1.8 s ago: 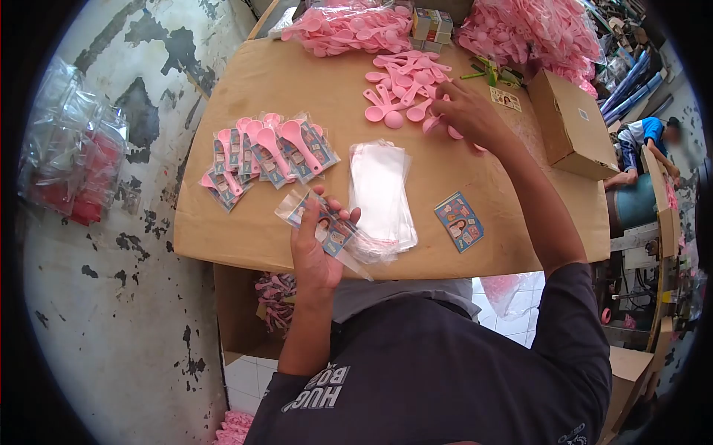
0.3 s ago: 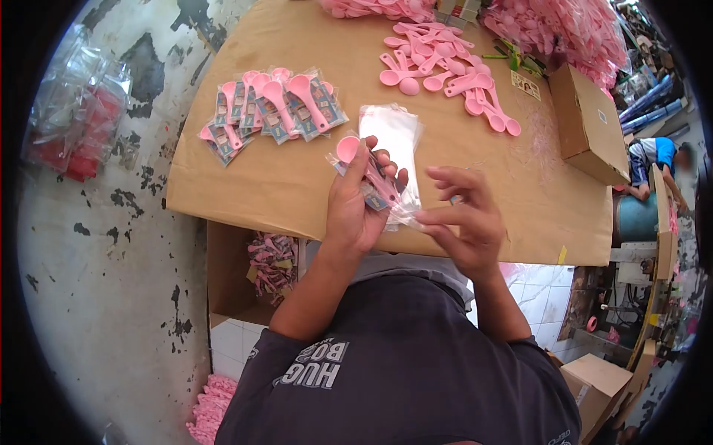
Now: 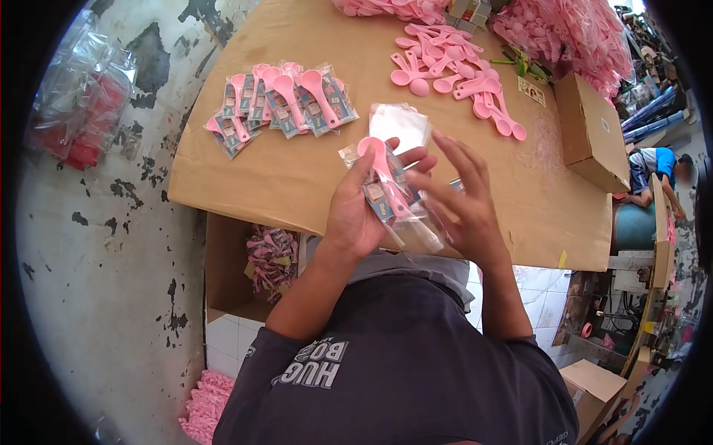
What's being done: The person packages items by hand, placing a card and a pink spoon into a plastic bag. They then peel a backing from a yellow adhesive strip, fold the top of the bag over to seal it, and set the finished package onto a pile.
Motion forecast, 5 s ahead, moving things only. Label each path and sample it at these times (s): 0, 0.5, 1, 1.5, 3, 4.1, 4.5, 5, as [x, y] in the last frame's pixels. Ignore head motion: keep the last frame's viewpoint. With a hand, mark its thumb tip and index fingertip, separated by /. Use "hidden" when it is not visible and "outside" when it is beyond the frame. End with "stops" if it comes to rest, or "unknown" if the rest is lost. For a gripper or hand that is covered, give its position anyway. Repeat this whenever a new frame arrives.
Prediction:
clear plastic bag: [390, 195] [433, 194] [425, 212] [422, 223] [418, 223] [321, 118] [320, 132] [320, 132]
blue printed card: [385, 191] [432, 200] [423, 218] [421, 227] [419, 227] [323, 123] [322, 134] [322, 134]
pink plastic spoon: [384, 175] [445, 170] [431, 193] [434, 211] [418, 190] [320, 112] [319, 128] [319, 128]
blue printed card: [457, 186] [457, 186] [457, 186] [457, 186] [457, 186] [457, 186] [480, 193] [505, 180]
left hand: [365, 141]/[397, 136] [420, 173]/[432, 147] [438, 197]/[432, 156] [434, 214]/[433, 161] [393, 187]/[400, 183] [290, 135]/[305, 105] [388, 164]/[362, 154] [370, 155]/[369, 153]
right hand: [429, 196]/[412, 175] [445, 194]/[456, 147] [462, 176]/[470, 156] [476, 160]/[481, 148] [447, 198]/[436, 196] [455, 191]/[460, 181] [479, 196]/[502, 190] [497, 180]/[501, 187]

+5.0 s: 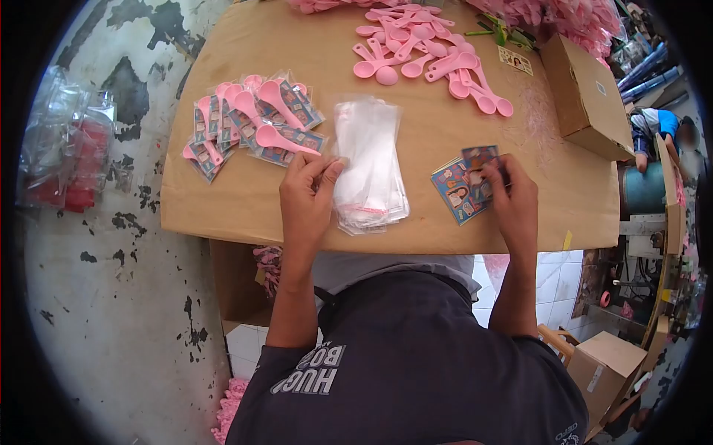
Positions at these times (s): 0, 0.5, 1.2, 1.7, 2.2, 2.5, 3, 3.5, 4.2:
blue printed card: [481, 172] [380, 181] [396, 179] [397, 186] [374, 195] [369, 176] [372, 152] [347, 184] [313, 186]
clear plastic bag: [367, 162] [332, 177] [323, 168] [332, 171] [334, 179] [349, 176] [378, 164] [355, 190] [323, 195]
left hand: [337, 160]/[337, 158] [324, 167]/[321, 170] [337, 162]/[335, 149] [344, 158]/[345, 144] [341, 163]/[344, 145] [344, 160]/[344, 143] [392, 165]/[391, 142] [337, 152]/[336, 113] [317, 155]/[334, 139]
right hand: [482, 166]/[488, 173] [387, 174]/[394, 173] [409, 179]/[405, 179] [412, 187]/[408, 185] [387, 195]/[382, 191] [394, 177]/[393, 167] [404, 164]/[400, 156] [378, 187]/[385, 188] [373, 219]/[368, 205]

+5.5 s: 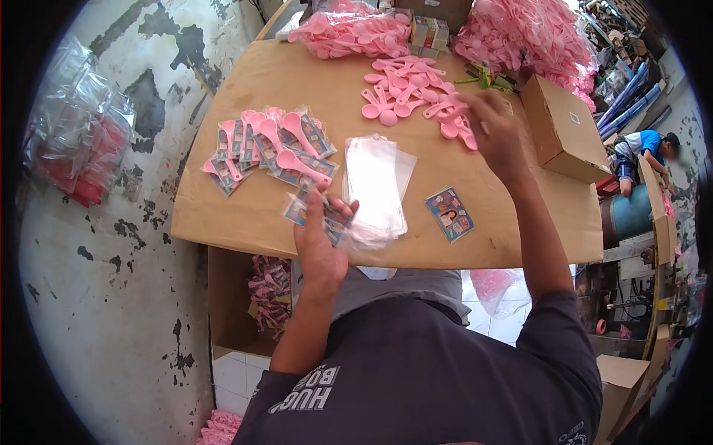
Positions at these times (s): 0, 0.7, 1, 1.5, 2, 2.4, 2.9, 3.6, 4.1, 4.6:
blue printed card: [321, 216] [316, 191] [304, 185] [346, 192] [358, 201] [347, 194] [333, 194] [326, 195] [373, 202] [419, 214]
clear plastic bag: [328, 220] [323, 193] [313, 187] [356, 198] [362, 203] [350, 197] [345, 200] [334, 200] [386, 218] [421, 200]
pink plastic spoon: [455, 107] [395, 203] [406, 201] [369, 204] [358, 196] [343, 188] [330, 191] [321, 191] [368, 196] [423, 180]
left hand: [315, 190]/[328, 182] [295, 168]/[310, 156] [281, 164]/[296, 153] [322, 166]/[345, 155] [349, 173]/[365, 165] [338, 165]/[356, 152] [325, 168]/[337, 149] [313, 165]/[325, 149] [359, 168]/[384, 157] [373, 179]/[392, 163]
right hand: [466, 123]/[453, 105] [442, 203]/[434, 196] [450, 203]/[447, 196] [411, 213]/[409, 203] [392, 217]/[403, 197] [426, 220]/[434, 201] [430, 202]/[419, 208] [507, 236]/[497, 203] [423, 210]/[411, 182] [426, 198]/[428, 164]

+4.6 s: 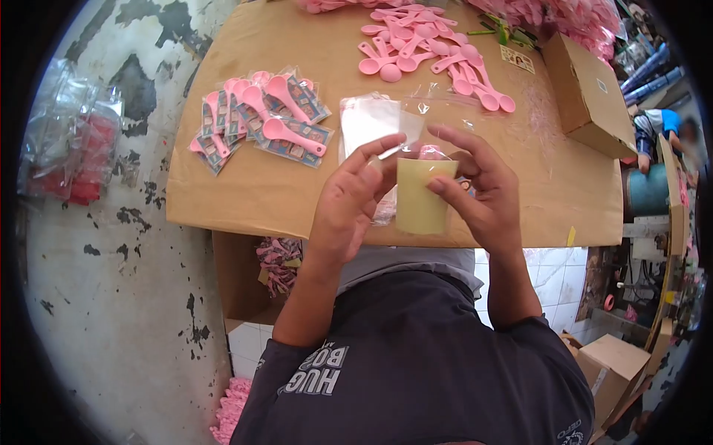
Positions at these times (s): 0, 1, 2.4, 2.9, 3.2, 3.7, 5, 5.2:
blue printed card: [424, 196] [418, 230] [413, 224] [395, 206] [399, 208] [419, 221] [412, 219] [411, 223]
clear plastic bag: [427, 178] [421, 218] [415, 214] [395, 200] [399, 203] [419, 218] [410, 213] [411, 219]
pink plastic spoon: [430, 154] [437, 205] [434, 202] [398, 177] [400, 178] [414, 188] [404, 198] [407, 204]
left hand: [366, 155]/[392, 130] [431, 205]/[423, 157] [422, 196]/[420, 157] [384, 173]/[387, 161] [379, 177]/[385, 164] [384, 192]/[392, 191] [399, 221]/[403, 192] [400, 227]/[407, 197]
right hand: [433, 176]/[436, 134] [448, 165]/[451, 150] [472, 138]/[478, 127] [422, 177]/[414, 170] [417, 175]/[408, 169] [444, 190]/[430, 191] [425, 216]/[431, 207] [435, 210]/[434, 207]

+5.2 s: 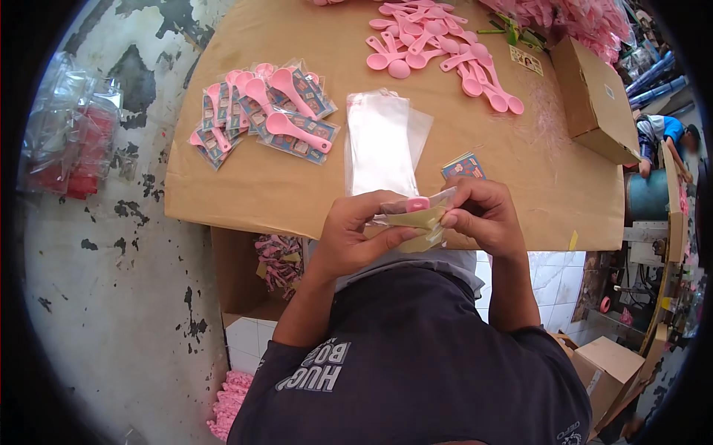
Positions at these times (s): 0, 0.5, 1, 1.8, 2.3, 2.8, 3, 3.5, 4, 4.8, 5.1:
blue printed card: [418, 225] [277, 103] [271, 110] stops
clear plastic bag: [418, 220] [277, 103] [269, 110] stops
pink plastic spoon: [414, 205] [276, 103] [267, 111] stops
blue printed card: [463, 170] [463, 170] [469, 181] [472, 185] [473, 184] [474, 183] [473, 183] [473, 185] [494, 177] [522, 178] [496, 161]
clear plastic bag: hidden hidden hidden hidden hidden hidden hidden [381, 158] [380, 158] [322, 147] [302, 137]
left hand: [409, 230]/[417, 200] [271, 119]/[268, 88] [307, 234]/[302, 235] [334, 292]/[320, 290] [328, 295]/[321, 288] [322, 296]/[323, 293] [322, 296]/[323, 292] [323, 293]/[318, 288] [355, 160]/[339, 166] [328, 141]/[329, 140] [313, 135]/[320, 128]
right hand: [445, 214]/[444, 211] [575, 141]/[563, 122] [462, 199]/[483, 175] [463, 202]/[484, 167] unknown

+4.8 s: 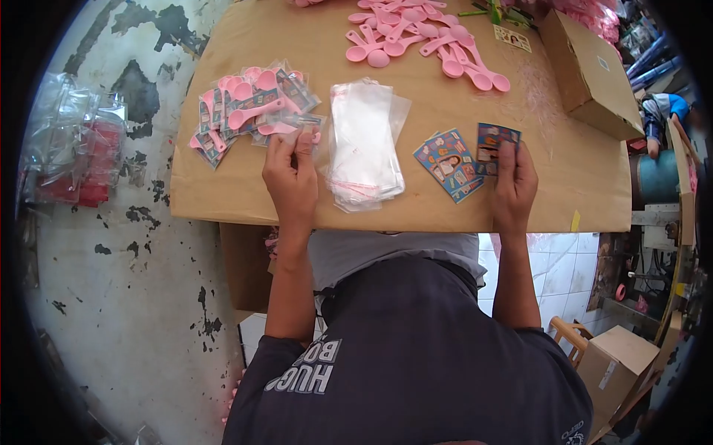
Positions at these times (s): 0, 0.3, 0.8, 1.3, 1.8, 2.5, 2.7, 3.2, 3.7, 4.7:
blue printed card: [497, 149] [473, 137] [354, 151] [358, 137] [368, 145] [348, 153] [359, 164] [355, 155] [280, 164] [286, 190]
clear plastic bag: [306, 139] [284, 131] [254, 156] [282, 142] [343, 144] [351, 152] [368, 169] [376, 167] [295, 169] [300, 195]
left hand: [308, 132]/[311, 132] [290, 127]/[297, 121] [255, 147]/[259, 139] [292, 127]/[294, 119] [338, 127]/[341, 112] [338, 128]/[310, 89] [323, 123]/[300, 83] [360, 131]/[358, 89] [259, 135]/[271, 122] [271, 166]/[282, 150]
right hand: [500, 140]/[490, 145] [475, 138]/[473, 135] [364, 153]/[371, 153] [372, 138]/[369, 144] [393, 145]/[393, 139] [369, 154]/[364, 155] [369, 162]/[374, 170] [371, 162]/[397, 161] [421, 128]/[421, 118] [468, 72]/[465, 58]

